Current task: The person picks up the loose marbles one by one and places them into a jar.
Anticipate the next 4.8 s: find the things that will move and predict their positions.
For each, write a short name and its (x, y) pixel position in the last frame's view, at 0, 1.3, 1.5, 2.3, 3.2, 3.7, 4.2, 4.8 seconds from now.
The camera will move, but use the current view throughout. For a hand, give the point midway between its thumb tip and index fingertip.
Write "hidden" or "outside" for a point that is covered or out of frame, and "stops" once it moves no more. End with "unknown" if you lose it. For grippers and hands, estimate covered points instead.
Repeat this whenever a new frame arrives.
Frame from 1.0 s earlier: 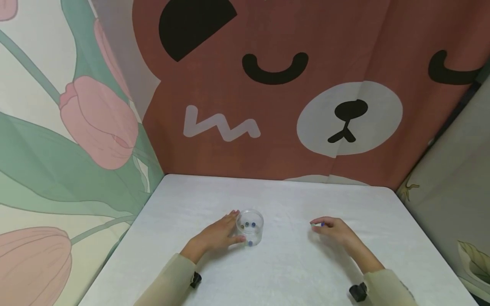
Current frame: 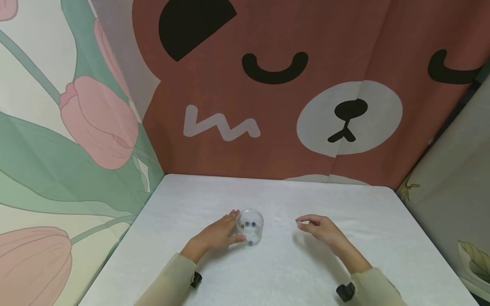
clear pale marble: (298, 222) (272, 220) (268, 219) (254, 219) hidden hidden hidden hidden
right hand: (299, 224) (273, 220) (270, 220) (255, 221) (254, 218) (263, 215) (284, 214) (301, 216)

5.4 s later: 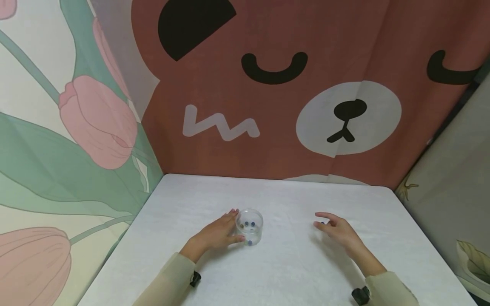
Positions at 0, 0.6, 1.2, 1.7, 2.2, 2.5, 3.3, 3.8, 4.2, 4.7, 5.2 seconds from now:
green glass marble: hidden hidden (324, 228) (324, 228) (324, 227) (324, 227) (315, 227) (298, 228) (288, 225) (271, 222) (259, 219)
right hand: (317, 219) (327, 222) (328, 228) (326, 229) (326, 230) (326, 229) (317, 229) (300, 229) (289, 228) (273, 224) (259, 221)

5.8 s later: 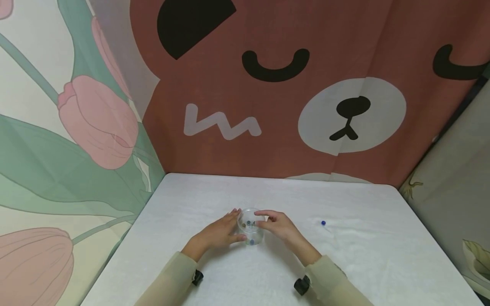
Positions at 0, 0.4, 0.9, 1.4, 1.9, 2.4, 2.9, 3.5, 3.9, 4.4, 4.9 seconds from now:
dark blue marble: (323, 223) (323, 223) (323, 223) (323, 223) (323, 223) (323, 223) (323, 222) (317, 221) (311, 220) (302, 219) (291, 219)
right hand: (258, 219) (269, 217) (288, 218) (304, 219) (320, 223) (324, 224) (324, 224) (318, 223) (313, 221) (303, 222) (293, 221)

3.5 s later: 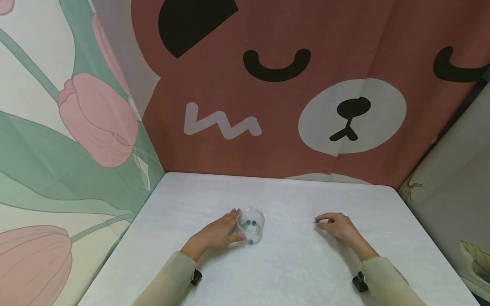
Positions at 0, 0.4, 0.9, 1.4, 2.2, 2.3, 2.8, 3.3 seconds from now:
dark blue marble: (317, 221) (311, 220) (302, 219) (291, 219) (273, 216) (270, 216) (261, 215) (255, 218)
right hand: (318, 223) (312, 222) (303, 222) (292, 221) (273, 219) (271, 218) (261, 218) (256, 220)

